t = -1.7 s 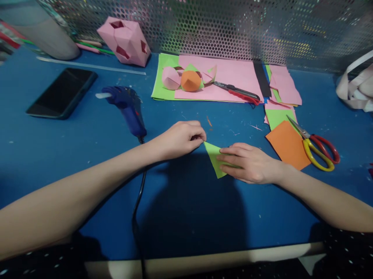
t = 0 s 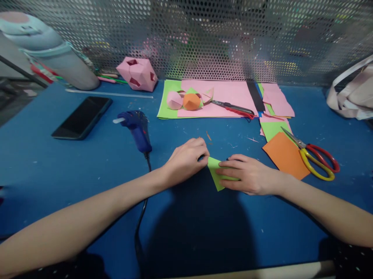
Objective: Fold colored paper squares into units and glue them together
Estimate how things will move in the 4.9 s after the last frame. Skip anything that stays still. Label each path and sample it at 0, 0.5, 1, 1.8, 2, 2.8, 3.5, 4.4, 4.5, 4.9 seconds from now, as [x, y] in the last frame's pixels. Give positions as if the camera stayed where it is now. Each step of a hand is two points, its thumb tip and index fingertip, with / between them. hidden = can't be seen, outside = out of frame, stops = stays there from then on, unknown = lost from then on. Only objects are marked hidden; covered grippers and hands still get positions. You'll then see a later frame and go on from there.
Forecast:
green paper square: [218, 172] [218, 176] [218, 169] [224, 173] [226, 172] [224, 170] [229, 173] [226, 172] [226, 172] [224, 170]
left hand: [206, 155]/[207, 159] [212, 163]/[218, 162] [210, 174]/[214, 170] [223, 182]/[215, 169] [222, 184]/[213, 170] [221, 181]/[226, 168] [221, 183]/[222, 165] [222, 184]/[218, 164] [222, 184]/[217, 163] [219, 165]/[218, 149]
right hand: [232, 187]/[221, 183] [231, 187]/[221, 184] [231, 187]/[222, 184] [237, 179]/[230, 176] [247, 176]/[242, 173] [238, 194]/[231, 169] [246, 205]/[251, 163] [234, 214]/[238, 172] [238, 210]/[244, 172] [244, 171]/[237, 168]

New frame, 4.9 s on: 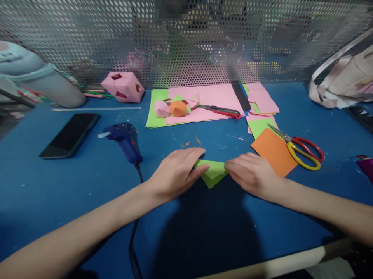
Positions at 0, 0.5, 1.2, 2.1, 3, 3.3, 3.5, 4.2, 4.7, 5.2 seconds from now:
green paper square: [213, 171] [211, 164] [215, 160] [214, 171] [211, 171] stops
left hand: [206, 167]/[205, 151] [208, 167]/[206, 145] [201, 160]/[202, 148] [196, 159]/[199, 163] [192, 159]/[194, 164] [192, 159]/[195, 163] [193, 160]/[197, 163] [193, 162]/[196, 164] [192, 162]/[195, 164] [193, 163]/[197, 162]
right hand: [231, 170]/[225, 168] [222, 160]/[223, 162] [224, 156]/[219, 149] [220, 163]/[215, 159] [223, 176]/[216, 175] [224, 178]/[216, 177] [224, 178]/[215, 177] [223, 181]/[214, 179] stops

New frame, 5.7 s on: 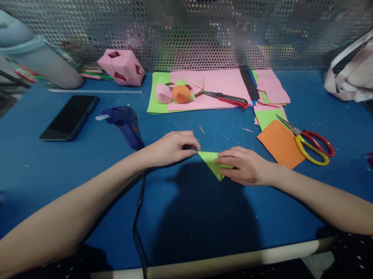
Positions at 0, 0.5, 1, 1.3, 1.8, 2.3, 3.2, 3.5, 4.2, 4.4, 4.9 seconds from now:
green paper square: [214, 163] [214, 163] [217, 158] [219, 159] [220, 160] [220, 159] [218, 162] [218, 170] [221, 163] [219, 161] [220, 156]
left hand: [196, 151]/[200, 153] [196, 150]/[199, 153] [211, 179]/[222, 173] [215, 185]/[221, 169] [216, 184]/[219, 166] [215, 184]/[218, 165] [216, 183]/[212, 163] [216, 183]/[218, 157] [216, 184]/[207, 156] [215, 182]/[206, 153] [210, 168]/[214, 147]

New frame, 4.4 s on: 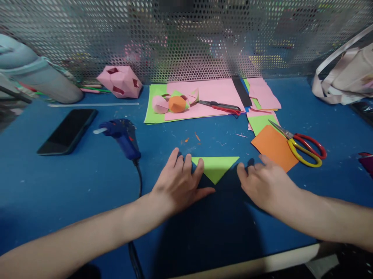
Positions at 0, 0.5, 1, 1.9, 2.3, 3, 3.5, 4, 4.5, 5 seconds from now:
green paper square: [214, 167] [215, 163] [218, 160] [213, 165] [211, 176] [210, 171] [208, 165] [208, 169] [209, 177] [210, 183]
scissors with red and yellow handles: [297, 143] [297, 143] [297, 143] [297, 143] [297, 143] [297, 143] [297, 143] [290, 160] [248, 182] [248, 183]
left hand: [211, 189]/[201, 160] [206, 175]/[209, 154] [206, 170]/[205, 164] [208, 159]/[209, 154] [206, 157]/[206, 167] [198, 150]/[195, 155] [198, 149]/[193, 151] [199, 150]/[195, 154] [201, 155]/[202, 161] [203, 158]/[205, 166]
right hand: [249, 176]/[240, 165] [235, 157]/[222, 148] [242, 140]/[231, 135] [221, 158]/[227, 161] [219, 167]/[223, 170] [255, 159]/[249, 160] [304, 152]/[302, 145] [287, 175]/[277, 149] [246, 195]/[233, 172] [244, 198]/[232, 177]

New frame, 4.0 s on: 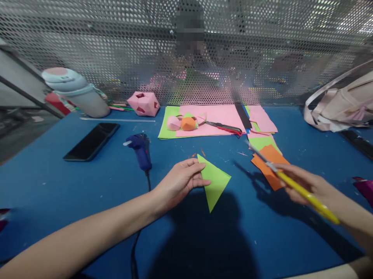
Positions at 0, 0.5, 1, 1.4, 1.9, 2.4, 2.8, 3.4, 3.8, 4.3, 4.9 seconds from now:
green paper square: [214, 181] [215, 189] [216, 194] [216, 195] [217, 199] [218, 201] [218, 181] [217, 187] [211, 179] [210, 183] [211, 185]
scissors with red and yellow handles: [286, 178] [249, 196] [249, 197] [249, 199] [247, 200] [246, 200] [252, 176] [232, 171] [258, 185] [257, 193] [257, 194]
left hand: [207, 164]/[204, 168] [209, 168]/[210, 174] [211, 171]/[212, 178] [212, 173]/[212, 179] [213, 174]/[213, 182] [214, 176]/[215, 184] [207, 167]/[207, 169] [217, 178]/[223, 179] [210, 170]/[214, 173] [212, 172]/[214, 176] [213, 174]/[214, 179]
right hand: [283, 191]/[274, 168] [247, 207]/[236, 187] [245, 209]/[234, 191] [243, 211]/[233, 192] [241, 212]/[231, 193] [241, 212]/[233, 193] [246, 184]/[243, 174] [225, 185]/[227, 164] [252, 195]/[249, 181] [251, 202]/[247, 189] [252, 204]/[249, 192]

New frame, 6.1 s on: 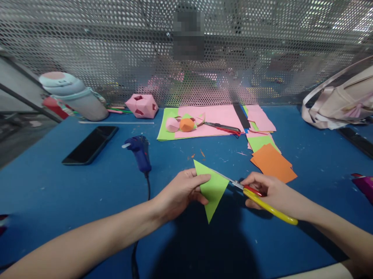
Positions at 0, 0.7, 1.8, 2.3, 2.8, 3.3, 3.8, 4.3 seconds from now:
green paper square: [212, 188] [213, 188] [213, 185] [205, 166] [202, 164] [202, 165] [206, 170] [209, 171]
scissors with red and yellow handles: [250, 192] [248, 191] [250, 182] [269, 163] [276, 162] [285, 162] stops
left hand: [213, 177]/[218, 180] [213, 176]/[217, 179] [211, 176]/[215, 174] [193, 154]/[200, 152] [194, 154]/[199, 153] [193, 153]/[197, 153] [200, 169]/[207, 156] [202, 173]/[209, 157]
right hand: [244, 203]/[243, 191] [243, 201]/[240, 188] [243, 189]/[244, 177] [271, 167]/[267, 154] unknown

